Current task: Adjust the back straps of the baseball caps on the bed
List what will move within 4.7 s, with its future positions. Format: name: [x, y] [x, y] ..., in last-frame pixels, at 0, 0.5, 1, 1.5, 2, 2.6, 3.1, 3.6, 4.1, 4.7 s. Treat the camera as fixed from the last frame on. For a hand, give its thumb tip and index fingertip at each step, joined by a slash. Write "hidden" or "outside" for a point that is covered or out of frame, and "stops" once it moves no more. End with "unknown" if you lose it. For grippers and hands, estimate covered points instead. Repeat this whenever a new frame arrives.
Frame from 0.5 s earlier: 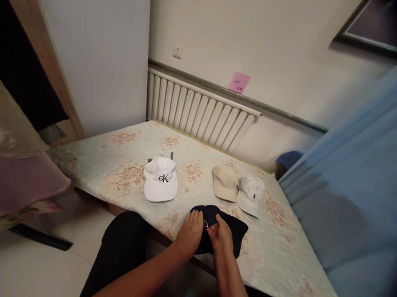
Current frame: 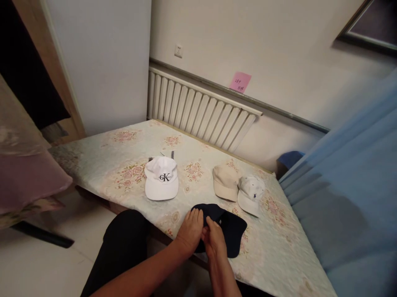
dark navy baseball cap: [217, 228] [218, 225] [219, 215] [222, 209] [223, 206] [216, 213] [218, 210] [221, 198] stops
left hand: [198, 223]/[201, 212] [197, 222]/[201, 211] [198, 220]/[196, 203] [202, 210]/[204, 193] [203, 204]/[206, 188] [200, 197]/[205, 193] [204, 197]/[213, 199] [204, 184]/[210, 177] [199, 189]/[203, 182] [194, 189]/[200, 184]
right hand: [206, 214]/[208, 220] [206, 212]/[208, 217] [220, 201]/[220, 203] [237, 200]/[231, 194] [245, 197]/[239, 190] [244, 201]/[238, 194] [241, 204]/[236, 196] [246, 205]/[242, 195] [246, 208]/[243, 199] [245, 211]/[242, 205]

